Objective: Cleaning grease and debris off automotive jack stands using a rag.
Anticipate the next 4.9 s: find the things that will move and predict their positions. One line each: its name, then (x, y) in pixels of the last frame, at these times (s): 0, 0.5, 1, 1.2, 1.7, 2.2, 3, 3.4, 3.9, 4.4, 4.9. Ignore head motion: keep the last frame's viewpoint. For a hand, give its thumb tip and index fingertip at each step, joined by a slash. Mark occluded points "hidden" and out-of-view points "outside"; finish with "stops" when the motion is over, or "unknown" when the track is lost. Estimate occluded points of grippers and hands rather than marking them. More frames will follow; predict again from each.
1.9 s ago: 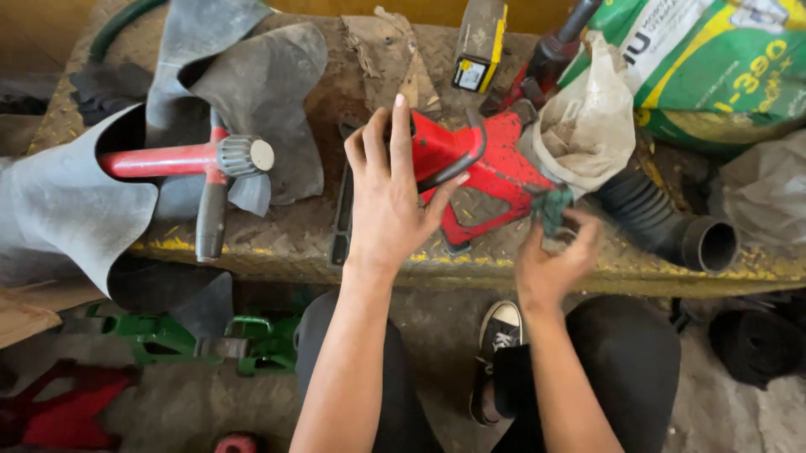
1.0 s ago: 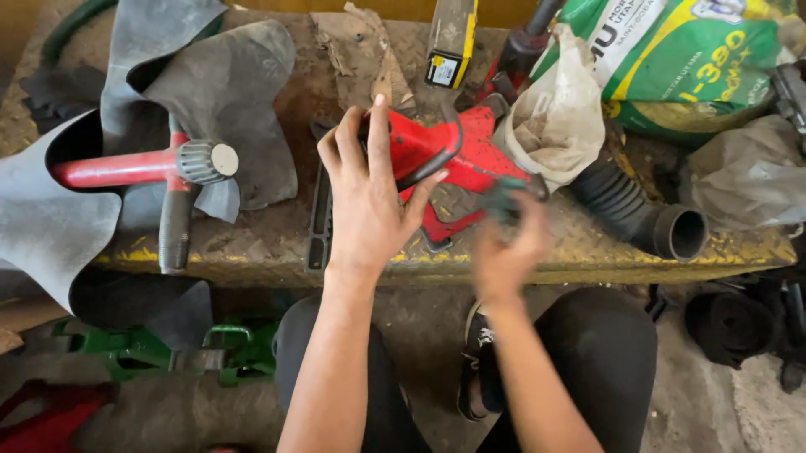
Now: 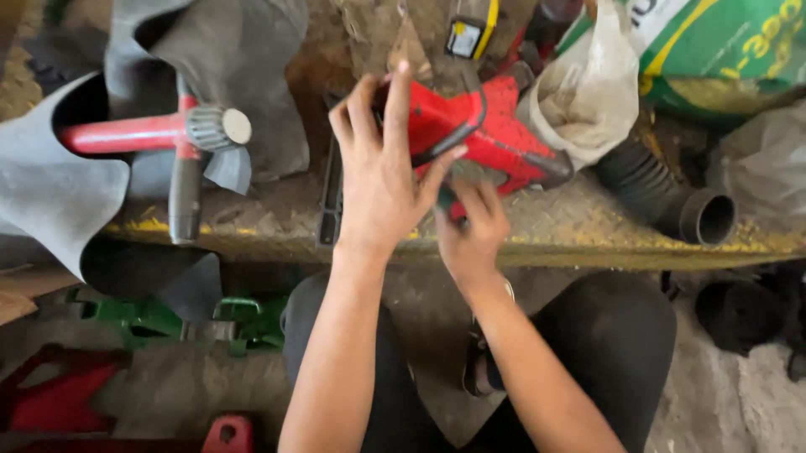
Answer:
red jack stand base: (472, 136) (468, 138) (465, 136) (463, 139) (469, 135) (466, 127) (418, 133) (431, 130) (437, 135) stops
green rag: (451, 204) (494, 204) (541, 175) (441, 230) (431, 218) (401, 144) (418, 174) (411, 166) (408, 180) (530, 95) (474, 84)
left hand: (462, 153)/(399, 69) (461, 150)/(398, 69) (457, 146)/(393, 68) (453, 149)/(391, 68) (455, 154)/(397, 62) (421, 167)/(337, 69) (390, 158)/(354, 73) (380, 145)/(353, 73) (377, 142)/(353, 72) (389, 144)/(369, 70) (447, 175)/(371, 62)
right hand: (435, 209)/(446, 188) (474, 217)/(488, 203) (509, 201)/(524, 190) (451, 239)/(455, 222) (435, 231)/(441, 208) (416, 159)/(417, 134) (427, 194)/(414, 167) (426, 185)/(411, 152) (431, 201)/(415, 193) (521, 115)/(528, 93) (502, 88)/(483, 75)

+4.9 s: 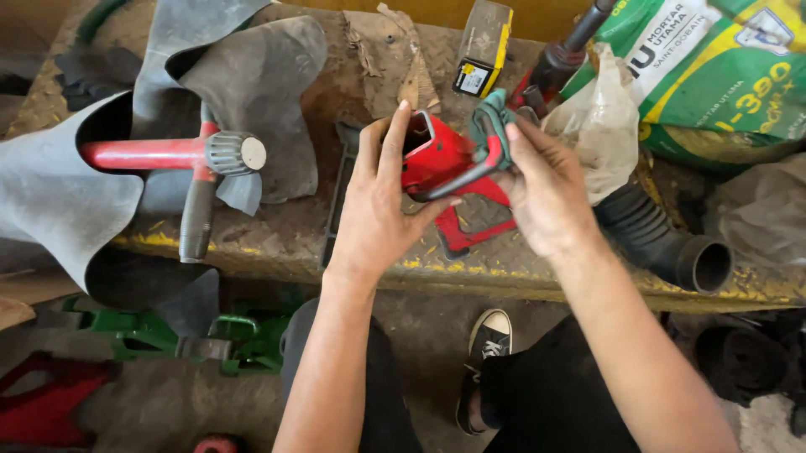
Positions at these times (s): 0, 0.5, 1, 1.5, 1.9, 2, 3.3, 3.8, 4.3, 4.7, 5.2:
red jack stand base: (460, 174) (453, 170) (448, 165) (468, 153) (465, 154) (469, 158) (447, 182) (452, 185) (444, 182) (432, 198) (507, 168)
green rag: (491, 126) (482, 132) (475, 125) (465, 173) (471, 173) (462, 187) hidden hidden (431, 104) (395, 129) (419, 117)
left hand: (460, 208)/(402, 100) (457, 201)/(402, 101) (451, 197)/(395, 97) (431, 197)/(389, 95) (427, 200)/(393, 97) (428, 199)/(393, 96) (430, 210)/(388, 108) (431, 211)/(391, 107) (426, 212)/(366, 103) (435, 208)/(370, 112) (429, 169)/(417, 142)
right hand: (518, 132)/(501, 118) (515, 127)/(487, 135) (507, 128)/(478, 130) (469, 182)/(459, 181) (472, 179)/(469, 161) (458, 192)/(457, 175) (425, 133)/(414, 144) (441, 133)/(438, 136) (428, 137)/(431, 99) (391, 151)/(382, 118) (449, 168)/(416, 143)

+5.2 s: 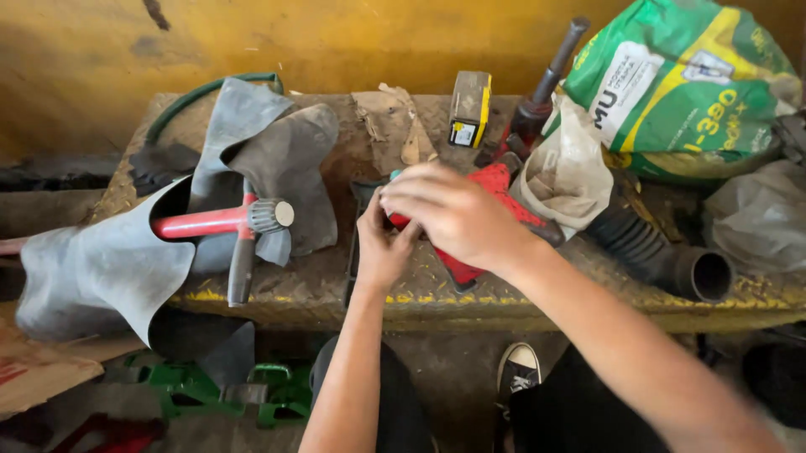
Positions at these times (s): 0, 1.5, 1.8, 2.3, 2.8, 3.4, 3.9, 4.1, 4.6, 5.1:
red jack stand base: (485, 208) (441, 200) (435, 203) (455, 219) (451, 233) (414, 200) (403, 188) (399, 189) (403, 199) (406, 200)
green rag: (397, 177) (505, 229) (494, 228) (511, 227) (512, 217) (446, 208) (411, 210) (401, 204) (413, 165) (437, 160)
left hand: (421, 214)/(410, 194) (390, 200)/(376, 200) (393, 210)/(362, 199) (397, 223)/(388, 230) (366, 215)/(373, 221) (311, 215)/(323, 226) (307, 219)/(320, 229) (308, 218)/(319, 229) (305, 219)/(318, 229) (301, 223)/(313, 228)
right hand: (424, 211)/(396, 196) (488, 198)/(502, 215) (485, 209)/(488, 199) (489, 202)/(515, 208) (489, 196)/(509, 205) (446, 237)/(425, 202) (429, 228)/(405, 207) (422, 217)/(407, 203) (442, 184)/(430, 168) (459, 184)/(446, 152)

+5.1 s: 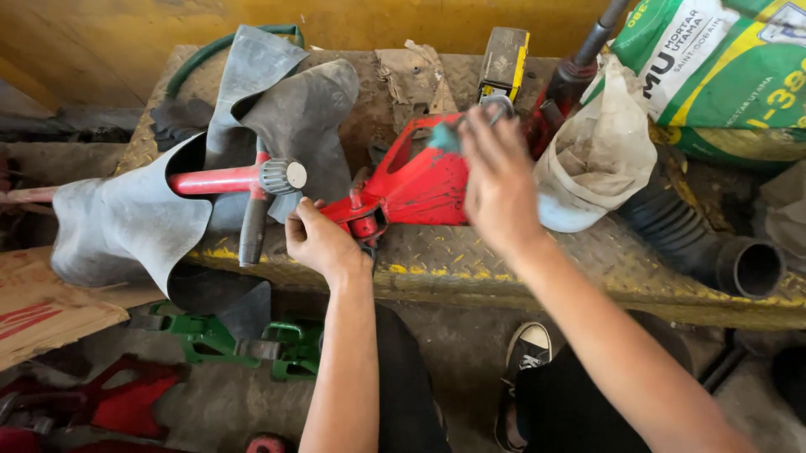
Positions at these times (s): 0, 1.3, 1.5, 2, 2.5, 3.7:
red jack stand base: (416, 179) (409, 168) (410, 167) (414, 170) (417, 169) (471, 179)
green rag: (447, 137) (468, 194) (464, 186) (479, 202) (521, 167) (528, 203)
left hand: (303, 201)/(315, 206) (299, 202)/(307, 203) (301, 204)/(312, 208) (302, 200)/(311, 199) (296, 198)/(307, 198) (437, 201)/(371, 180)
right hand: (471, 164)/(458, 128) (474, 207)/(471, 210) (458, 209)/(461, 194) (490, 186)/(486, 172) (542, 154)/(525, 158) (539, 222)/(538, 201)

